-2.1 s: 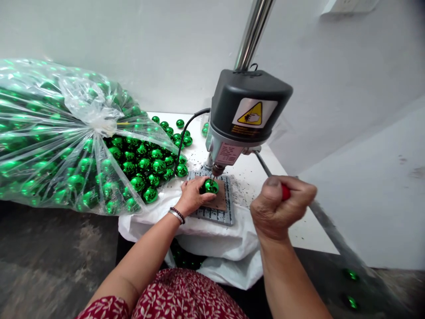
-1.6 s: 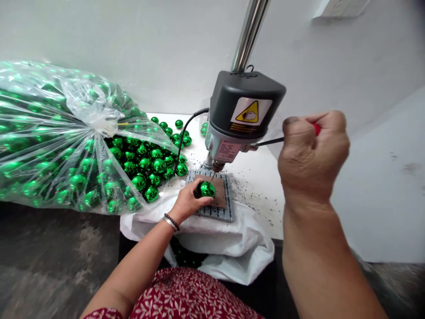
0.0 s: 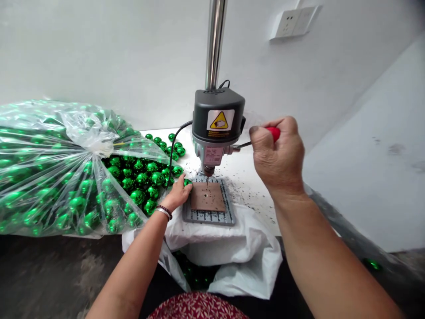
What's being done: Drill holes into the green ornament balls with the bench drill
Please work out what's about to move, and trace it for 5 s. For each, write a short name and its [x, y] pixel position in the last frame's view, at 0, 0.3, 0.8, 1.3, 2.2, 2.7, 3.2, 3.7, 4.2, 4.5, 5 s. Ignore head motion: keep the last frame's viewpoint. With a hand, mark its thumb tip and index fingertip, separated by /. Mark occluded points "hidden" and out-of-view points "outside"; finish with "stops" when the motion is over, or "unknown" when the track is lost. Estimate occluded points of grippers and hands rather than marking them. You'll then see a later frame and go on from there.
drill feed lever with red knob: [271, 134] [270, 134] [272, 134] [273, 133] [274, 144] [273, 143] [274, 143] [271, 156] [263, 176] [258, 183] [275, 131]
shiny green ornament ball: [187, 184] [192, 187] [200, 188] [206, 190] [202, 188] [204, 188] [208, 191] [207, 191] [208, 192] [207, 192] [204, 209]
left hand: [190, 184]/[186, 175] [194, 184]/[191, 180] [203, 190]/[199, 180] [208, 197]/[206, 183] [205, 191]/[203, 182] [207, 190]/[206, 186] [210, 199]/[209, 185] [211, 200]/[209, 187] [211, 200]/[209, 187] [211, 201]/[209, 187] [206, 222]/[208, 202]
right hand: [253, 126]/[260, 133] [254, 124]/[260, 132] [254, 125]/[261, 132] [254, 127]/[261, 132] [256, 136]/[263, 140] [255, 135]/[263, 139] [255, 136]/[265, 140] [257, 152]/[263, 154] [251, 166]/[255, 169] [247, 174]/[252, 173] [253, 124]/[261, 131]

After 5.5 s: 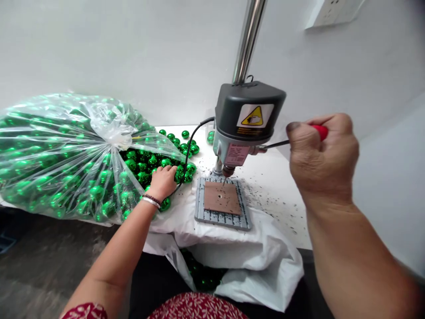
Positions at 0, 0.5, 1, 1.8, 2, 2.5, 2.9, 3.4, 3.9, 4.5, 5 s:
drill feed lever with red knob: [317, 133] [317, 134] [317, 131] [318, 135] [317, 143] [317, 150] [316, 154] [308, 170] [310, 164] [320, 141] [320, 141]
shiny green ornament ball: hidden [188, 181] [213, 188] [221, 192] [221, 193] [222, 192] [222, 192] [222, 193] [218, 203] [213, 218] [207, 232]
left hand: [173, 180]/[178, 169] [187, 178]/[188, 175] [217, 191]/[212, 180] [223, 201]/[221, 184] [224, 201]/[220, 184] [226, 202]/[222, 184] stops
right hand: [286, 126]/[300, 131] [291, 122]/[298, 129] [291, 123]/[299, 130] [294, 125]/[302, 131] [294, 133]/[303, 138] [295, 145]/[302, 147] [297, 149]/[298, 150] [291, 162]/[296, 164] [289, 157]/[294, 160] [299, 133]/[298, 138] [302, 135]/[297, 135]

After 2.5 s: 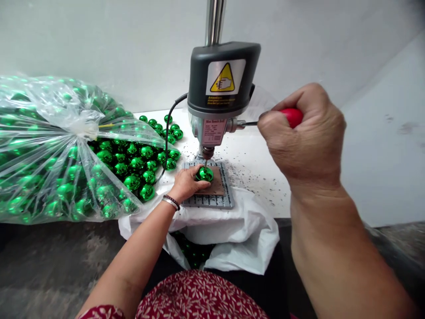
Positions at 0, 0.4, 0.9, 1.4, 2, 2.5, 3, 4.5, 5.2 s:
drill feed lever with red knob: [290, 118] [288, 122] [281, 141] [283, 135] [293, 107] [293, 107] [294, 108] [291, 114] [291, 114]
shiny green ornament ball: [205, 175] [205, 175] [205, 176] [201, 186] [195, 202] [189, 216] [181, 223] hidden hidden
right hand: [268, 115]/[276, 116] [270, 119]/[272, 121] [264, 134]/[269, 136] [262, 129]/[268, 132] [272, 101]/[272, 106] [275, 102]/[270, 103] [276, 104]/[272, 107] [269, 105]/[271, 109] [269, 105]/[274, 110]

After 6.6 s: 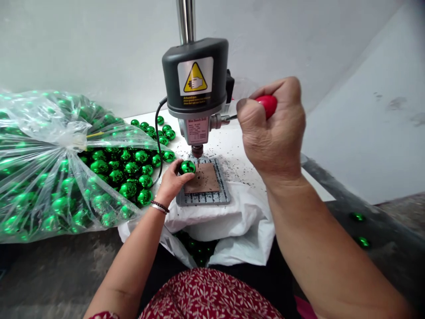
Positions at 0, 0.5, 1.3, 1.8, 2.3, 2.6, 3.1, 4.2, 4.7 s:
drill feed lever with red knob: [266, 106] [266, 105] [267, 105] [267, 104] [268, 107] [267, 122] [259, 147] hidden hidden
shiny green ornament ball: [187, 168] [193, 171] [197, 171] [199, 173] [200, 174] [201, 173] [201, 174] [188, 204] [186, 221]
left hand: [193, 174]/[185, 160] [197, 179]/[191, 162] [200, 172]/[198, 164] [202, 178]/[199, 166] [203, 179]/[199, 167] [204, 180]/[201, 167] [205, 181]/[201, 168] [191, 217]/[187, 195] [190, 236]/[186, 209]
right hand: [241, 100]/[253, 102] [244, 100]/[252, 103] [245, 100]/[255, 103] [245, 100]/[255, 102] [242, 102]/[255, 104] [244, 117]/[253, 120] [241, 141]/[250, 140] unknown

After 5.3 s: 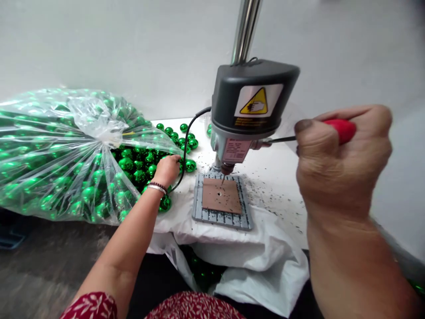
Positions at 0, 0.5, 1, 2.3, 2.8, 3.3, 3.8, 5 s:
drill feed lever with red knob: [339, 131] [340, 131] [338, 131] [340, 128] [341, 129] [342, 130] [337, 147] [308, 183]
shiny green ornament ball: hidden hidden [183, 174] [217, 184] [215, 184] [221, 189] stops
left hand: [178, 164]/[182, 160] [190, 171]/[193, 161] [187, 178]/[182, 162] [221, 192]/[218, 177] [220, 191]/[217, 177] [225, 198]/[222, 178] [225, 200]/[222, 179] [226, 200]/[223, 182]
right hand: [300, 122]/[311, 124] [304, 123]/[308, 126] [302, 122]/[312, 124] [304, 121]/[319, 124] [305, 121]/[320, 123] [305, 121]/[323, 126] [303, 140]/[313, 140] [290, 172]/[294, 171]

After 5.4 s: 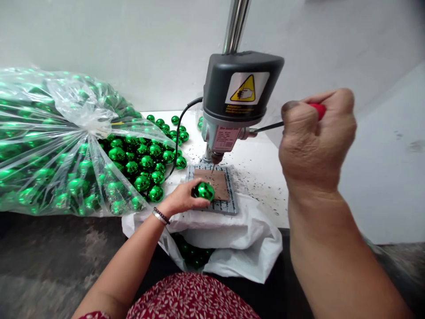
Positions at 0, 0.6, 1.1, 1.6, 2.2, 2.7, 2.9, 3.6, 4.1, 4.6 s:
drill feed lever with red knob: [314, 112] [312, 113] [314, 114] [313, 114] [312, 114] [312, 126] [305, 141] [283, 169] [310, 125] [313, 115]
shiny green ornament ball: hidden hidden [192, 169] [201, 178] [207, 177] [211, 178] [211, 179] [211, 179] [209, 179] [199, 236]
left hand: [209, 205]/[209, 187] [183, 166]/[184, 155] [195, 175]/[190, 162] [203, 178]/[202, 173] [209, 183]/[208, 171] [216, 187]/[215, 176] [216, 187]/[214, 178] [216, 187]/[214, 177] [215, 187]/[212, 177] [199, 182]/[200, 175]
right hand: [290, 104]/[295, 111] [285, 105]/[291, 111] [288, 106]/[293, 110] [284, 106]/[297, 113] [282, 106]/[297, 111] [290, 117]/[297, 121] [289, 133]/[292, 136] [270, 159]/[275, 159] [286, 120]/[290, 125] [287, 105]/[290, 110]

